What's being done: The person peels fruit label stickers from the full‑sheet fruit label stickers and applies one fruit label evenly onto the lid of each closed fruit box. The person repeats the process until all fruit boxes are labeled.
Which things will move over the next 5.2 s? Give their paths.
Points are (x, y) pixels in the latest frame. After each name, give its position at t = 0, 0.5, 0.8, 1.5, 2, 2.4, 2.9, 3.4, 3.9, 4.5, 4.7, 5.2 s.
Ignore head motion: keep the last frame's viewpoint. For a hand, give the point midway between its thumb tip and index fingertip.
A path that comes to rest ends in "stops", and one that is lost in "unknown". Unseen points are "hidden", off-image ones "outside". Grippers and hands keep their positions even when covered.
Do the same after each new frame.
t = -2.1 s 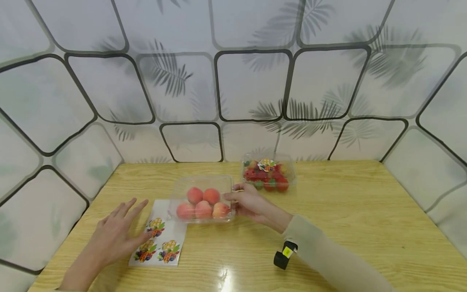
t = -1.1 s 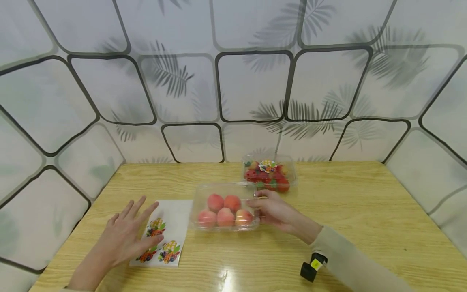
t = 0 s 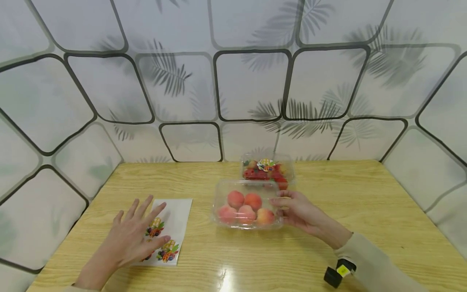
clear plastic box of peaches: (247, 205) (249, 209) (253, 211) (266, 215) (272, 216) (273, 216) (274, 217) (279, 217) stops
left hand: (168, 219) (173, 220) (177, 220) (186, 222) (190, 224) (189, 225) (184, 222) (168, 215) (150, 227) (152, 232) stops
right hand: (273, 198) (275, 201) (278, 202) (290, 206) (296, 209) (297, 208) (297, 207) (307, 202) (308, 206) (299, 215) (294, 223) (292, 228)

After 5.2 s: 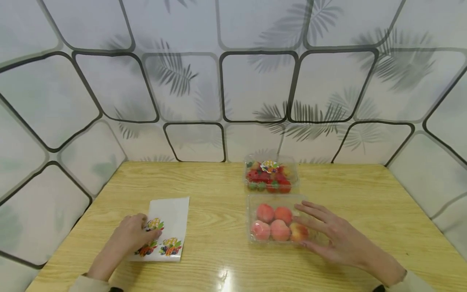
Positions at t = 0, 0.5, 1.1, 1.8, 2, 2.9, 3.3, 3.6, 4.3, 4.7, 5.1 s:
white sheet of fruit stickers: (162, 230) (161, 231) (165, 233) (172, 224) (175, 223) (177, 231) (184, 226) (187, 226) (193, 221) (199, 217) (205, 215)
colorful fruit label sticker: (155, 225) (154, 231) (153, 232) (156, 218) (158, 217) (164, 221) (171, 216) (174, 213) (180, 207) (185, 205) (190, 204)
left hand: (154, 231) (152, 233) (150, 234) (157, 217) (157, 215) (159, 218) (165, 214) (168, 211) (173, 201) (176, 199) (182, 199)

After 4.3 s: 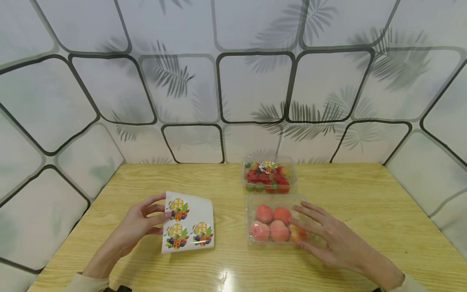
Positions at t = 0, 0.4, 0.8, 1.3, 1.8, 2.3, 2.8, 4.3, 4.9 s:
clear plastic box of peaches: (280, 221) (278, 222) (277, 221) (291, 208) stops
white sheet of fruit stickers: (188, 222) (195, 219) (201, 218) (211, 221) (224, 219) (235, 222) (244, 224) (248, 227) (250, 227)
colorful fruit label sticker: (178, 209) (183, 207) (188, 205) (199, 208) (211, 206) (223, 210) (231, 211) (237, 209) (238, 209)
left hand: (171, 203) (175, 201) (181, 201) (192, 203) (203, 201) (215, 205) (222, 206) (232, 208) (232, 204)
right hand: (291, 233) (288, 234) (288, 234) (287, 234) (287, 234) (287, 234) (286, 233) (242, 204) (240, 204)

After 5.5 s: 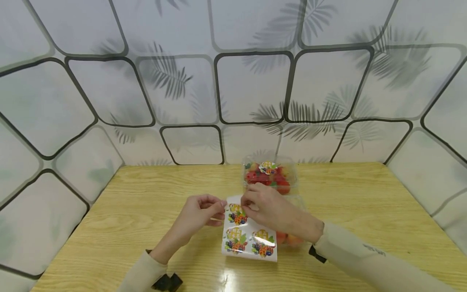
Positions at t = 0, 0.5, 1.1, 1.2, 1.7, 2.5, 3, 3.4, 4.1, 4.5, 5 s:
colorful fruit label sticker: (237, 214) (235, 216) (234, 216) (234, 216) (234, 216) (233, 216) (232, 217) (231, 217) (229, 218) (229, 220) (228, 223)
right hand: (243, 208) (242, 209) (242, 211) (242, 211) (242, 213) (241, 216) (240, 219) (240, 222) (239, 227) (238, 229) (238, 232)

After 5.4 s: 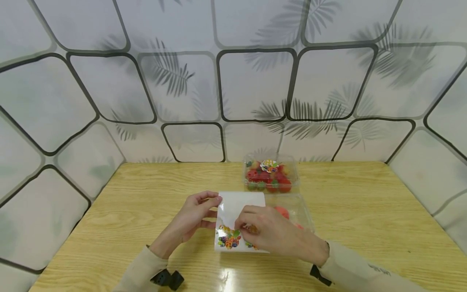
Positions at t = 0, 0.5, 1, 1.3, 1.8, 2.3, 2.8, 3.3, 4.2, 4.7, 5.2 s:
clear plastic box of peaches: (285, 214) (285, 214) (285, 214) (285, 214) (285, 214) (285, 214) (285, 214) (285, 214) (272, 222) stops
white sheet of fruit stickers: (241, 221) (240, 221) (239, 221) (239, 221) (237, 220) (224, 221) (212, 220) (209, 220) (212, 212) stops
colorful fruit label sticker: (229, 222) (229, 224) (229, 224) (229, 223) (240, 212) (265, 201) (284, 205) (288, 206) (283, 208) (283, 209) (278, 210)
left hand: (222, 198) (221, 198) (221, 198) (219, 197) (216, 198) (204, 200) (194, 200) (191, 197) (256, 228) stops
right hand: (238, 232) (238, 233) (239, 233) (240, 230) (247, 213) (275, 196) (290, 197) (296, 198) (291, 199) (291, 200) (285, 200)

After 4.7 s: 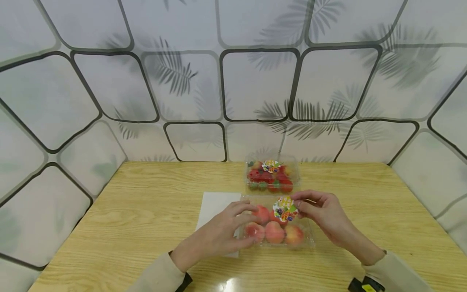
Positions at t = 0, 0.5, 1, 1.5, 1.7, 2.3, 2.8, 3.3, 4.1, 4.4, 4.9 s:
colorful fruit label sticker: (285, 209) (280, 210) (274, 214) (273, 215) stops
right hand: (292, 200) (287, 200) (281, 203) (278, 205) (278, 206) (279, 210) (279, 212) stops

